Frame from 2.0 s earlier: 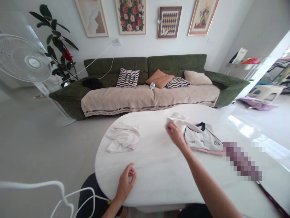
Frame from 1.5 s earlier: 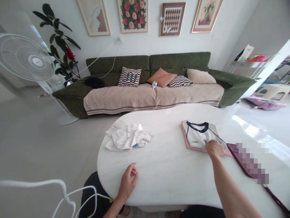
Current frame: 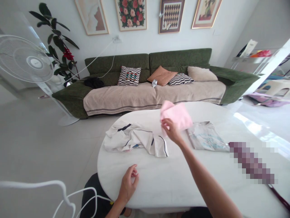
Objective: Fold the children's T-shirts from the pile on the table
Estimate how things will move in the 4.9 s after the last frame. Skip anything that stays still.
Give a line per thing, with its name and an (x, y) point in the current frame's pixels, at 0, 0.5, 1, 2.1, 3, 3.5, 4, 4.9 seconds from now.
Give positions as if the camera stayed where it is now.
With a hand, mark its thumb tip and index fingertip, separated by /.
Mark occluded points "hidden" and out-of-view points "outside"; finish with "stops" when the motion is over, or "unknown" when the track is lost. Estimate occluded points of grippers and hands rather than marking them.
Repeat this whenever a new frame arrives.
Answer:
light grey T-shirt with blue lettering: (205, 137) (205, 137) (203, 135) (191, 166) (191, 166) (190, 165) (197, 180) outside
pink T-shirt: (176, 116) (129, 130) (129, 130) (129, 130) (127, 130) (122, 128) stops
white T-shirt with navy trim: (140, 139) (140, 139) (140, 139) (140, 139) (124, 128) (126, 131) stops
left hand: (138, 174)/(137, 167) (138, 174)/(138, 166) (138, 174)/(138, 166) (138, 174)/(140, 169) (109, 134)/(102, 131) (130, 142)/(128, 134) (176, 209)/(179, 188) (137, 153)/(135, 152)
right hand: (166, 125)/(165, 125) (211, 144)/(210, 145) (201, 140)/(204, 141) unknown

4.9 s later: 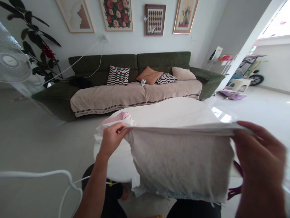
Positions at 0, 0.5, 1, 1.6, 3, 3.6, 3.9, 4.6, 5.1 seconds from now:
light grey T-shirt with blue lettering: (181, 160) (170, 117) (166, 144) (168, 146) (166, 146) (166, 146) (166, 144) (170, 144) (171, 142)
left hand: (129, 129)/(128, 129) (136, 119)/(140, 115) (144, 159)/(147, 158) (163, 167)/(161, 153) (143, 121)/(142, 119) (157, 127)/(152, 121) (161, 130)/(158, 124) (146, 127)/(146, 123) (143, 120)/(141, 120)
right hand: (224, 128)/(226, 120) (223, 132)/(223, 129) (199, 159)/(200, 159) (197, 153)/(195, 151) (170, 147)/(172, 140) (170, 146)/(171, 139) (176, 145)/(177, 138) (145, 164)/(146, 161) (155, 159)/(155, 159)

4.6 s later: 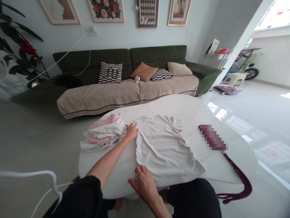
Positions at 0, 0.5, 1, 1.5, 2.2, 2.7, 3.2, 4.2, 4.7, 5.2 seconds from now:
light grey T-shirt with blue lettering: (164, 150) (165, 149) (166, 147) (168, 146) (160, 145) (160, 145) (158, 148) stops
left hand: (139, 131)/(139, 126) (135, 123)/(133, 122) unknown
right hand: (134, 178)/(136, 173) (146, 172)/(146, 172) (154, 169)/(149, 166) (158, 173)/(156, 168) (140, 133)/(141, 126) (134, 128)/(137, 122) (182, 149)/(186, 149) (172, 125)/(175, 128) unknown

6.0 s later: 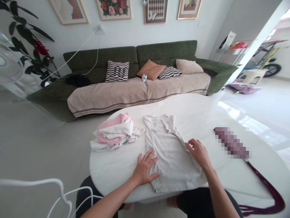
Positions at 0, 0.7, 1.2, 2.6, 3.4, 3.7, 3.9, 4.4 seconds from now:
light grey T-shirt with blue lettering: (169, 151) (168, 152) (165, 152) (165, 152) (165, 152) (168, 160) (174, 184) (169, 161)
right hand: (185, 144)/(187, 144) (195, 177)/(188, 169) (180, 179)/(182, 162) (169, 142)/(172, 133) (204, 196)/(186, 178) (212, 213)/(192, 197) outside (186, 144)/(182, 145)

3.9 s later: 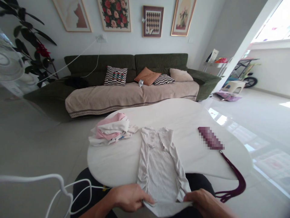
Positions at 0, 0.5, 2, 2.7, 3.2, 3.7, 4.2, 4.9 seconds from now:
light grey T-shirt with blue lettering: (161, 168) (159, 155) (161, 149) (161, 151) (161, 151) (166, 151) (162, 152) (162, 153)
left hand: (142, 206)/(156, 207) (143, 138)/(144, 138) (145, 131)/(145, 129) (134, 147)/(140, 147) (162, 166)/(157, 150) (145, 143)/(147, 135) (151, 160)/(149, 148) (151, 160)/(151, 149)
right hand: (197, 203)/(184, 202) (173, 138)/(170, 139) (175, 132)/(175, 132) (165, 183)/(160, 183) (165, 155)/(162, 145) (150, 167)/(153, 157) (169, 157)/(175, 148) (174, 139)/(177, 143)

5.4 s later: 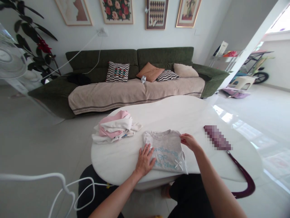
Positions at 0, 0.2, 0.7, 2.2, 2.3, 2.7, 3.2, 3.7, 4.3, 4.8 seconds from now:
right hand: (180, 136)/(181, 138) (178, 135)/(179, 138) (175, 143)/(175, 137) (173, 147)/(175, 140) (173, 147)/(175, 140) (148, 152)/(150, 151) (145, 154)/(144, 155) (147, 154)/(146, 156) (177, 135)/(177, 135) (179, 134)/(179, 135)

